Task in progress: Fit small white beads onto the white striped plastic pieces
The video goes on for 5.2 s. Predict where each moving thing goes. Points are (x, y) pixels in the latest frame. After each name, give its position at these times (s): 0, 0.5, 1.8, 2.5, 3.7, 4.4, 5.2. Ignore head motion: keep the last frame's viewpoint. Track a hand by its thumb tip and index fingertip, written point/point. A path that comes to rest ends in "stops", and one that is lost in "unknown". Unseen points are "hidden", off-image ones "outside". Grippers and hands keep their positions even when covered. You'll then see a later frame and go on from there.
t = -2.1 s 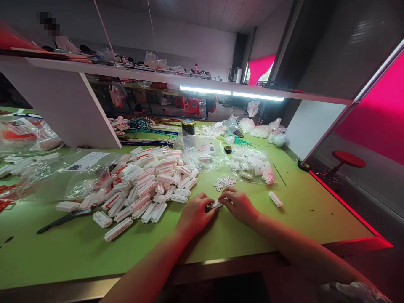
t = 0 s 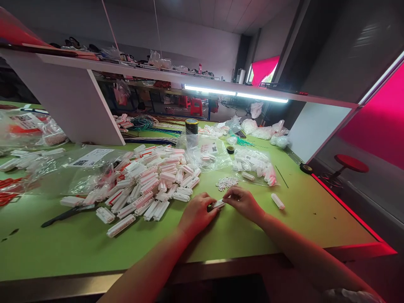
right hand: (222, 199)/(225, 200) (222, 200)/(219, 204) (226, 194)/(226, 195) (224, 197)/(223, 202) (225, 207)/(219, 203) (237, 188)/(236, 190) (222, 197)/(221, 202)

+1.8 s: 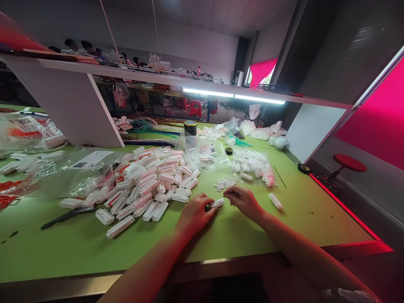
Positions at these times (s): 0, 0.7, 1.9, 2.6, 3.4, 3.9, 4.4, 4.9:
right hand: (225, 195)/(224, 196) (222, 198)/(222, 203) (224, 207)/(218, 203) (236, 189)/(235, 191) (221, 198)/(219, 203) (235, 185)/(233, 187) (232, 192)/(231, 195) (225, 194)/(225, 194)

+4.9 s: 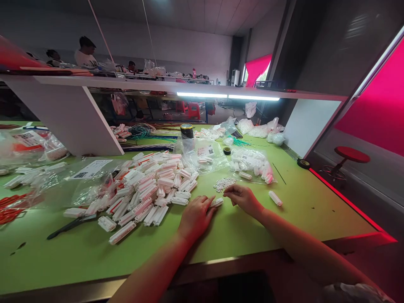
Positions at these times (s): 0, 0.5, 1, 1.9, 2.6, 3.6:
left hand: (214, 207)/(215, 198) (215, 208)/(216, 204) (216, 209)/(215, 206) (219, 211)/(212, 207) (214, 207)/(215, 199) (212, 210)/(216, 205)
right hand: (224, 194)/(224, 194) (220, 197)/(221, 199) (219, 198)/(218, 202) (224, 198)/(216, 196) (233, 192)/(231, 193) (222, 196)/(223, 198)

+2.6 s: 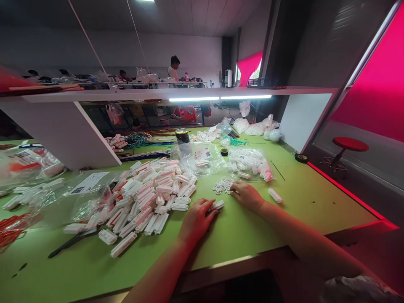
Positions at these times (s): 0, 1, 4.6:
left hand: (215, 209)/(215, 201) (213, 212)/(217, 207) (190, 289)/(200, 276)
right hand: (233, 192)/(231, 194) (222, 198)/(223, 200) (220, 199)/(218, 203)

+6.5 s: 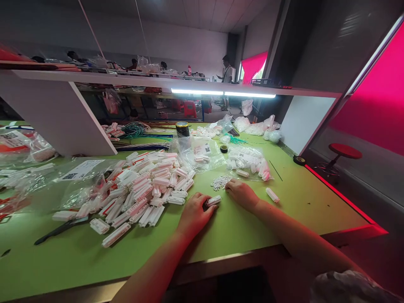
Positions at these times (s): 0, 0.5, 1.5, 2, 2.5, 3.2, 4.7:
left hand: (214, 206)/(212, 201) (213, 205)/(213, 201) (214, 204)/(213, 202) (214, 203)/(213, 202) (213, 204)/(213, 202) (213, 204)/(218, 195) (213, 203)/(212, 205)
right hand: (227, 189)/(226, 192) (229, 188)/(224, 190) (220, 195)/(216, 199) (219, 195)/(217, 200) (220, 197)/(218, 201) (230, 182)/(228, 182) (218, 199)/(219, 202)

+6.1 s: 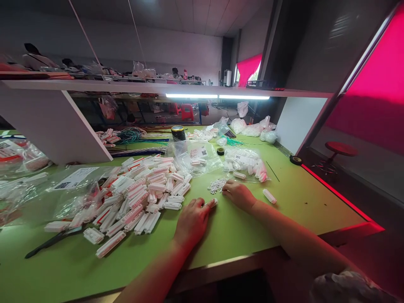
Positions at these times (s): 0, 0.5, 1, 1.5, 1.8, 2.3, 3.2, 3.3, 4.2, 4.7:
right hand: (224, 191)/(222, 193) (221, 193)/(220, 197) (216, 200)/(216, 204) (227, 185)/(226, 187) (225, 190)/(223, 193) (225, 191)/(224, 193) (224, 192)/(222, 194) (225, 193)/(222, 196) (213, 198)/(214, 201) (216, 202)/(213, 205)

